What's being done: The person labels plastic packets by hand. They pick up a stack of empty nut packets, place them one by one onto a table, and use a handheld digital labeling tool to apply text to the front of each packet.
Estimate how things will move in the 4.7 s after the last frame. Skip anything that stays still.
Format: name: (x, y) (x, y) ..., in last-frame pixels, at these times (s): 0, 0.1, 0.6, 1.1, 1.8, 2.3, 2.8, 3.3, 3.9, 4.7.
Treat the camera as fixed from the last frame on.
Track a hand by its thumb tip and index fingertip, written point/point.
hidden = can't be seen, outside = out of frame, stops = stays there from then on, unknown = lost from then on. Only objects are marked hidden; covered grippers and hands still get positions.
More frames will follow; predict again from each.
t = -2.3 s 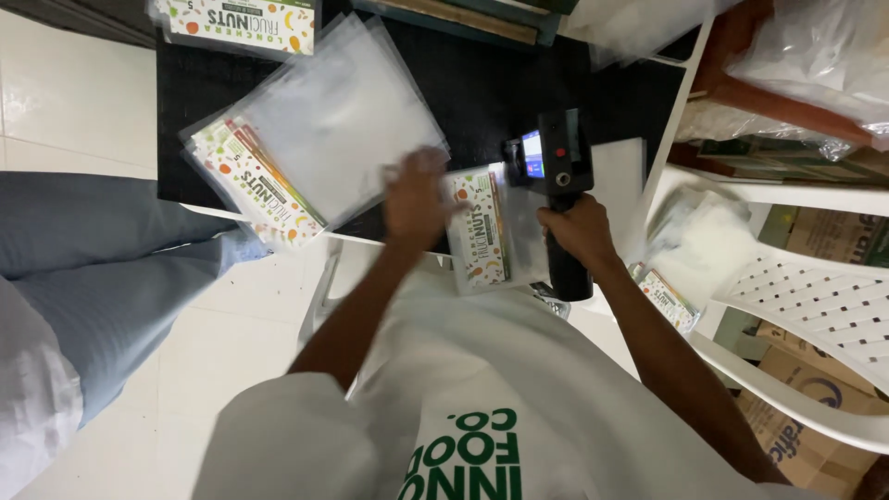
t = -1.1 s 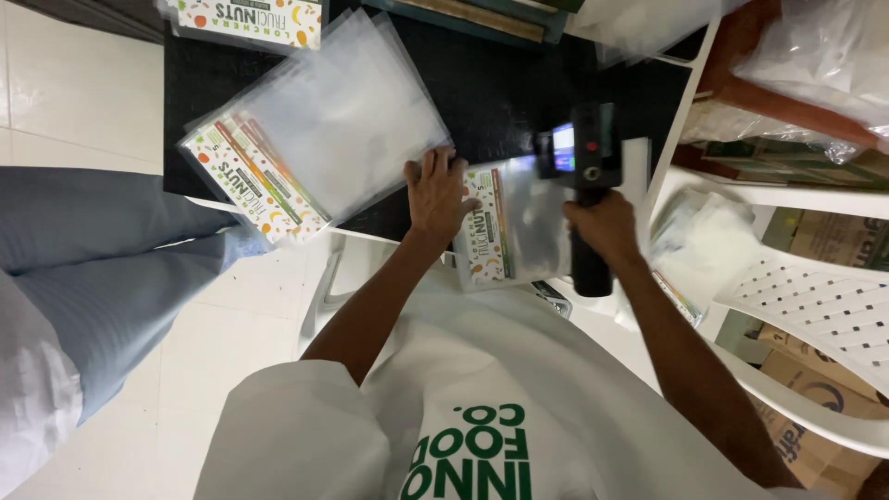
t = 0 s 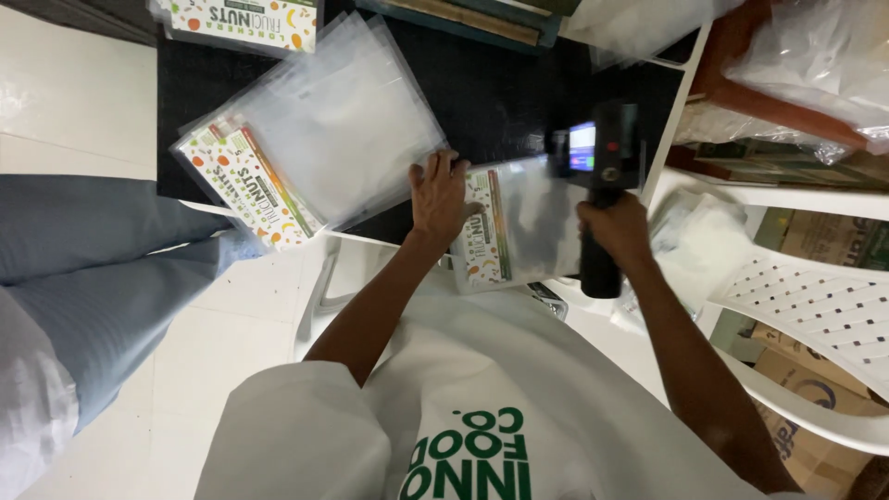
black handheld label printer: (604, 169) (617, 171) (600, 172) (569, 172) (571, 179) (609, 170) (569, 179) (604, 172) (630, 178) (609, 174)
clear nut packet: (539, 219) (537, 219) (354, 154) (316, 137) hidden hidden hidden hidden hidden hidden
clear nut packet: hidden hidden (534, 222) (534, 222) (325, 137) (316, 137) hidden hidden hidden hidden
clear nut packet: hidden hidden hidden hidden (541, 222) (541, 222) (335, 139) (316, 137) (316, 137) hidden
clear nut packet: hidden hidden hidden hidden hidden hidden (539, 221) (539, 221) (457, 162) (321, 140)
left hand: (478, 207)/(465, 164) (479, 201)/(469, 169) (257, 126)/(250, 130) (476, 198)/(463, 169) (211, 136)/(189, 129) (483, 200)/(474, 168) (241, 117)/(207, 118) (476, 206)/(465, 163) (334, 139)/(345, 134) (478, 211)/(465, 164)
right hand: (575, 210)/(584, 219) (580, 212)/(592, 218) (564, 220)/(574, 227) (550, 214)/(561, 224) (548, 220)/(560, 231) (580, 214)/(590, 220) (552, 222)/(561, 230) (574, 213)/(586, 225) (589, 219)/(596, 225) (575, 218)/(581, 220)

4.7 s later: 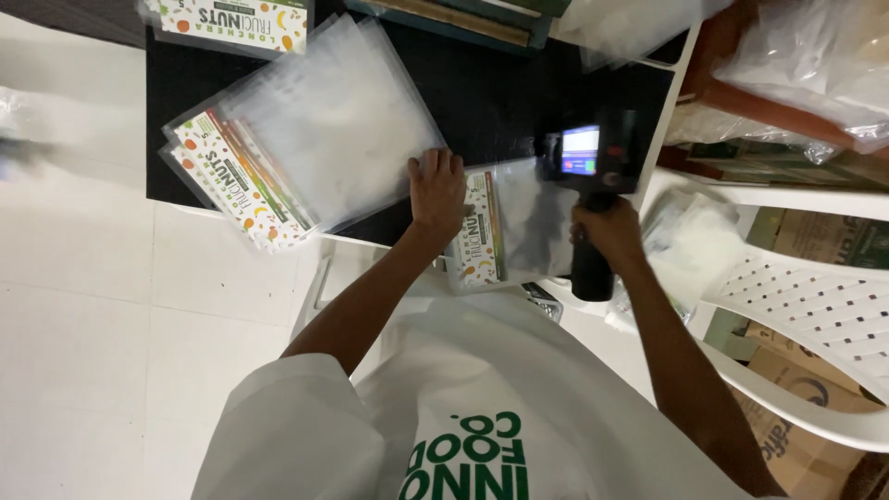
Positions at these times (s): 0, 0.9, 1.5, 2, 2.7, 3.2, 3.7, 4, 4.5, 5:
black handheld label printer: (597, 172) (558, 181) (611, 178) (546, 184) (607, 177) (557, 181) (620, 178) (563, 181) (592, 175) (584, 182)
clear nut packet: hidden (525, 223) (526, 216) (309, 136) (309, 136) hidden hidden hidden hidden hidden
clear nut packet: hidden hidden hidden (526, 225) (449, 159) (309, 140) (309, 140) hidden hidden hidden
clear nut packet: hidden hidden hidden hidden (531, 225) (531, 225) (518, 207) (331, 145) (307, 143) hidden
clear nut packet: hidden hidden hidden hidden hidden hidden hidden (534, 223) (534, 223) (361, 154)
left hand: (468, 211)/(454, 164) (357, 159)/(308, 139) (441, 177)/(439, 168) (266, 141)/(223, 123) (336, 152)/(345, 151) (443, 191)/(407, 141) (433, 165)/(432, 162) (211, 140)/(203, 136) (472, 195)/(459, 165) (236, 160)/(248, 159)
right hand: (564, 216)/(570, 218) (539, 220)/(550, 230) (573, 215)/(579, 226) (535, 226)/(542, 236) (571, 220)/(581, 228) (542, 216)/(554, 230) (577, 219)/(587, 227) (547, 224)/(553, 232) (573, 213)/(581, 225) (563, 216)/(571, 227)

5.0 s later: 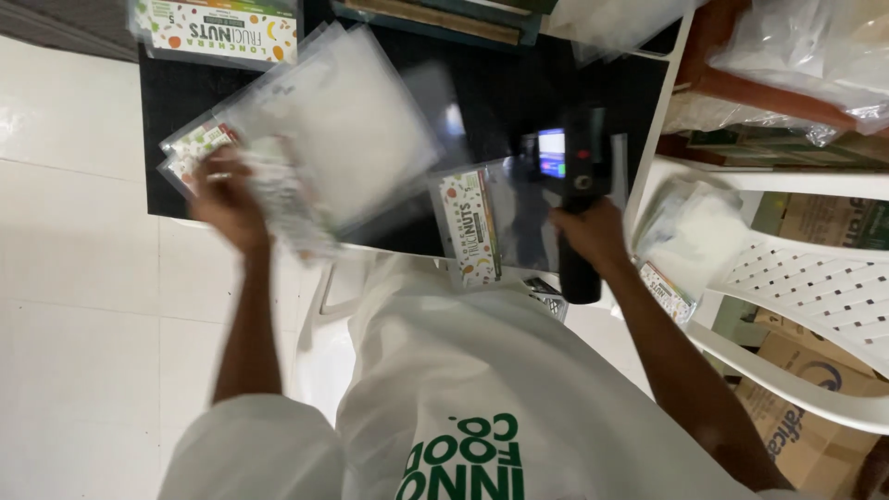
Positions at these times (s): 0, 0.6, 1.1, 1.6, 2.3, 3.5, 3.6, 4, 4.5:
black handheld label printer: (575, 176) (579, 167) (587, 169) (533, 178) (623, 169) (577, 171) (598, 171) (623, 165) (572, 140)
clear nut packet: (347, 160) (294, 143) (294, 143) hidden hidden hidden hidden hidden hidden
clear nut packet: (528, 219) (528, 219) (438, 154) (304, 149) (304, 149) hidden hidden hidden hidden
clear nut packet: hidden hidden (520, 218) (520, 218) (527, 220) (298, 154) (298, 154) (298, 154) hidden
clear nut packet: hidden hidden hidden hidden hidden (524, 218) (524, 218) (528, 217) (309, 155)
left hand: (224, 172)/(237, 169) (464, 210)/(445, 156) (330, 146)/(343, 142) (385, 224)/(368, 230) (459, 238)/(452, 230) (467, 231)/(428, 191) (462, 227)/(426, 194) (463, 219)/(431, 205) (227, 190)/(200, 198)
right hand: (555, 212)/(564, 222) (563, 202)/(571, 215) (562, 208)/(574, 218) (523, 216)/(532, 226) (586, 212)/(595, 215) (559, 207)/(566, 218) (574, 209)/(582, 220) (593, 209)/(603, 209) (539, 176)/(540, 188)

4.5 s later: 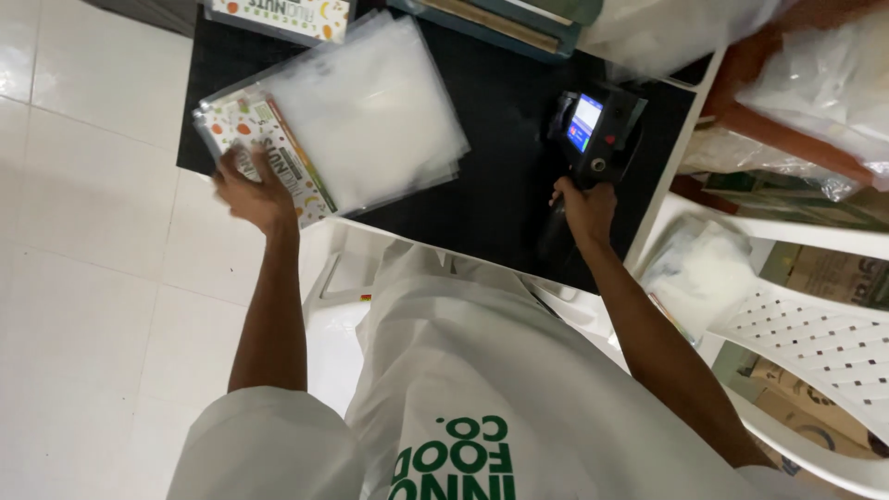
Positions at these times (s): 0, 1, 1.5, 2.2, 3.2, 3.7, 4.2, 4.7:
stack of clear nut packets: (333, 122) (336, 128) (381, 133) (582, 121) (734, 310) (685, 283) stops
left hand: (255, 150)/(228, 153) (279, 153)/(250, 139) (283, 177)/(255, 131) (445, 136)/(417, 94) (684, 317)/(690, 287) (725, 299)/(729, 266) outside outside
right hand: (557, 181)/(556, 194) (419, 130)/(441, 98) (460, 159)/(486, 120) (613, 168)/(682, 179) (744, 343)/(760, 343) (753, 280)/(760, 274) (765, 32)/(767, 12) outside

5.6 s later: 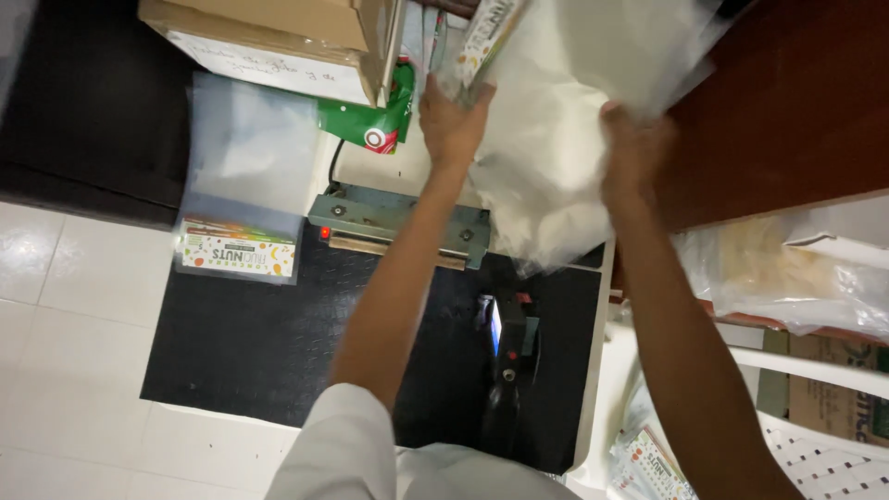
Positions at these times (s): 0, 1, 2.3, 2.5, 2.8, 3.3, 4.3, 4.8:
black handheld label printer: (510, 354) (510, 354) (510, 354) (510, 354) (510, 354) (510, 354) (693, 444) (606, 426)
stack of clear nut packets: (583, 49) (326, 366) (302, 404) (307, 395) (340, 379) (217, 477) (502, 419) (497, 429)
left hand: (491, 85)/(433, 76) (252, 390)/(237, 342) (273, 408)/(239, 329) (286, 386)/(250, 322) (278, 368)/(276, 333) (205, 425)/(257, 405) (444, 414)/(437, 352) (453, 398)/(430, 364)
right hand: (603, 110)/(611, 111) (424, 372)/(442, 354) (449, 349)/(438, 341) (406, 398)/(439, 341) (425, 372)/(440, 343) (508, 405)/(540, 397) (650, 457)/(653, 438) (573, 454)/(576, 435)

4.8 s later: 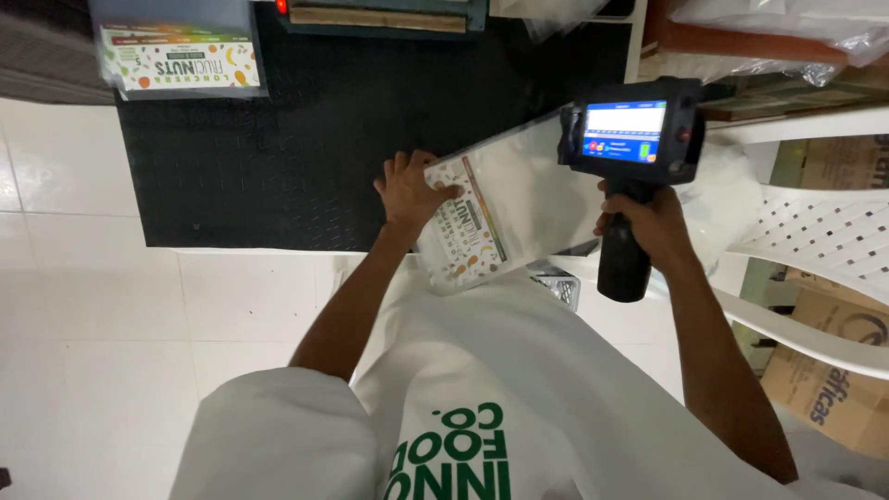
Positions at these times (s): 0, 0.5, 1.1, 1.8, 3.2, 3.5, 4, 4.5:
black handheld label printer: (633, 160) (545, 139) (556, 126) (583, 128) (564, 132) (541, 143) (516, 145) (557, 135)
stack of clear nut packets: (511, 201) (502, 195) (496, 194) (480, 197) stops
clear nut packet: (511, 201) (507, 201) (507, 201) (332, 147) (285, 144) (285, 144) hidden hidden
clear nut packet: hidden hidden hidden (487, 201) (449, 152) (301, 154) (282, 150) (282, 150)
clear nut packet: hidden hidden hidden hidden hidden (494, 204) (494, 204) (432, 150)
left hand: (461, 190)/(431, 161) (464, 184)/(433, 162) (464, 183)/(429, 158) (208, 178)/(215, 176) (362, 159)/(363, 156) (164, 177)/(176, 181) (452, 194)/(428, 156) (330, 162)/(351, 162)
right hand: (595, 207)/(596, 192) (544, 183)/(558, 194) (556, 173)/(573, 181) (576, 178)/(586, 184) (557, 178)/(567, 191) (543, 193)/(549, 196) (528, 187)/(543, 198) (556, 182)/(565, 192)

